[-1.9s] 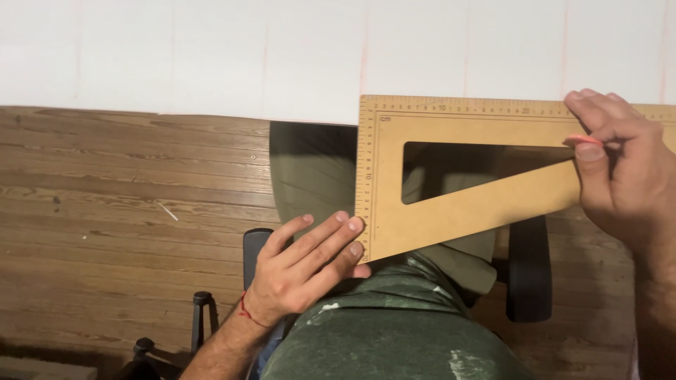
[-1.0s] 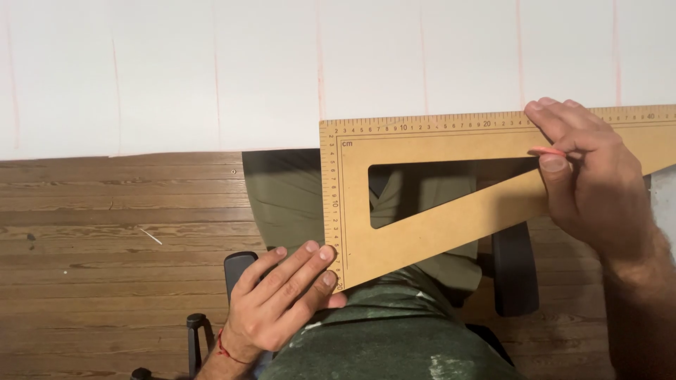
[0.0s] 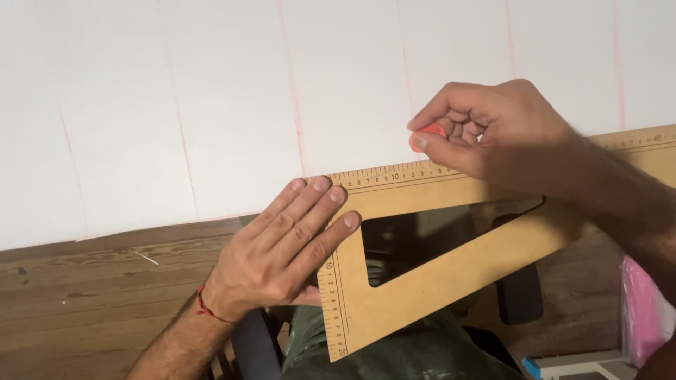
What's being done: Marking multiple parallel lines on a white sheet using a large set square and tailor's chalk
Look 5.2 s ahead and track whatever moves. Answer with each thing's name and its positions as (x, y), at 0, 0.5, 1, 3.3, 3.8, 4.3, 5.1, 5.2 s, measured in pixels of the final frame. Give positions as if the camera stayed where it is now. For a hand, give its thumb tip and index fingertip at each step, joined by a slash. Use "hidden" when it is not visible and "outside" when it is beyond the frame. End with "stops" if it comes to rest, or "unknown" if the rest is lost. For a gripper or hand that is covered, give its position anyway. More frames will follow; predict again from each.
large tan set square: (481, 220) (451, 231) (446, 235) (495, 231) (518, 194) (482, 172) (408, 232) (407, 231)
red-orange tailor's chalk: (427, 137) (427, 142) (436, 136) (597, 216) hidden hidden (479, 222) (477, 220)
left hand: (341, 310)/(353, 218) (321, 312)/(344, 223) (314, 316)/(347, 225) (304, 293)/(342, 231) (349, 258)/(355, 254) (339, 284)/(346, 273) (282, 297)/(270, 303) (285, 295)/(270, 301)
right hand: (417, 149)/(414, 143) (417, 142)/(420, 136) (436, 158)/(428, 131) (582, 205)/(580, 229) (593, 160)/(590, 162) (539, 142)/(547, 146) (497, 223)/(489, 218) (498, 221)/(491, 217)

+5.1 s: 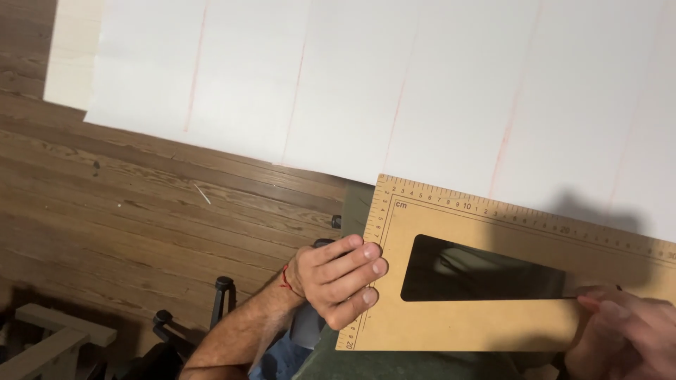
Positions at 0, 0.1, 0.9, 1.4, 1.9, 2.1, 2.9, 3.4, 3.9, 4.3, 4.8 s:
large tan set square: (518, 283) (518, 281) (538, 282) (544, 272) (543, 286) (541, 289) (569, 288) (573, 294) (565, 291) (564, 292) (586, 296)
red-orange tailor's chalk: (590, 303) (590, 300) (588, 301) (624, 291) (623, 303) (629, 305) outside (536, 198) (529, 198) (520, 192) outside
left hand: (372, 291)/(368, 292) (375, 291)/(368, 291) (376, 287)/(371, 288) (396, 286)/(388, 286) (393, 289)/(388, 292) (412, 273)/(410, 277) (414, 243)/(410, 251) (415, 248)/(412, 253) (414, 247)/(410, 253) (412, 251)/(410, 253) (410, 278)/(409, 276)
right hand: (614, 312)/(603, 304) (617, 311)/(607, 304) (606, 320)/(605, 311) (654, 302)/(623, 305) (652, 314)/(624, 307) (652, 310)/(612, 315) outside (531, 202)/(526, 199) (526, 210)/(527, 206) (518, 204)/(519, 194) (672, 208)/outside

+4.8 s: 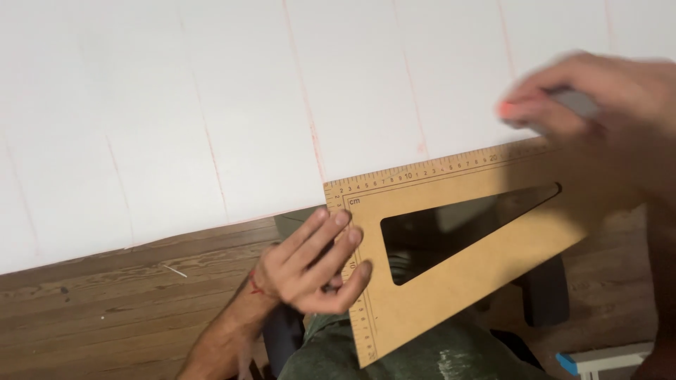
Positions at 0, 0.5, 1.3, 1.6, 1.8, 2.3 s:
large tan set square: (494, 216) outside (429, 346) (423, 369) (411, 351) (367, 356)
red-orange tailor's chalk: (510, 110) outside outside outside outside outside
left hand: (367, 271)/(362, 269) outside (314, 190)/(323, 176) (255, 160)/(237, 138) (439, 272)/(386, 174) (441, 296)/(395, 206)
right hand: (508, 126)/(510, 109) outside outside outside outside outside

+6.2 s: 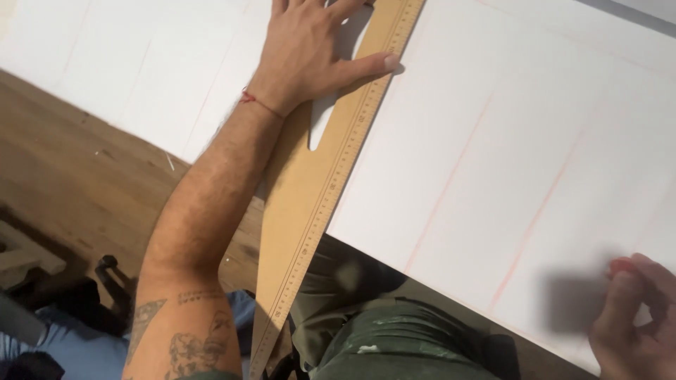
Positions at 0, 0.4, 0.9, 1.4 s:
large tan set square: (309, 164) (306, 165) (306, 137) (370, 114)
red-orange tailor's chalk: (622, 267) (619, 269) (610, 256) (522, 216)
left hand: (398, 65)/(373, 8) (393, 72)/outside (339, 23)/outside (344, 71)/(253, 36)
right hand: (632, 277)/(628, 260) (628, 278)/(638, 263) (604, 256)/(596, 258) (520, 215)/(507, 187)

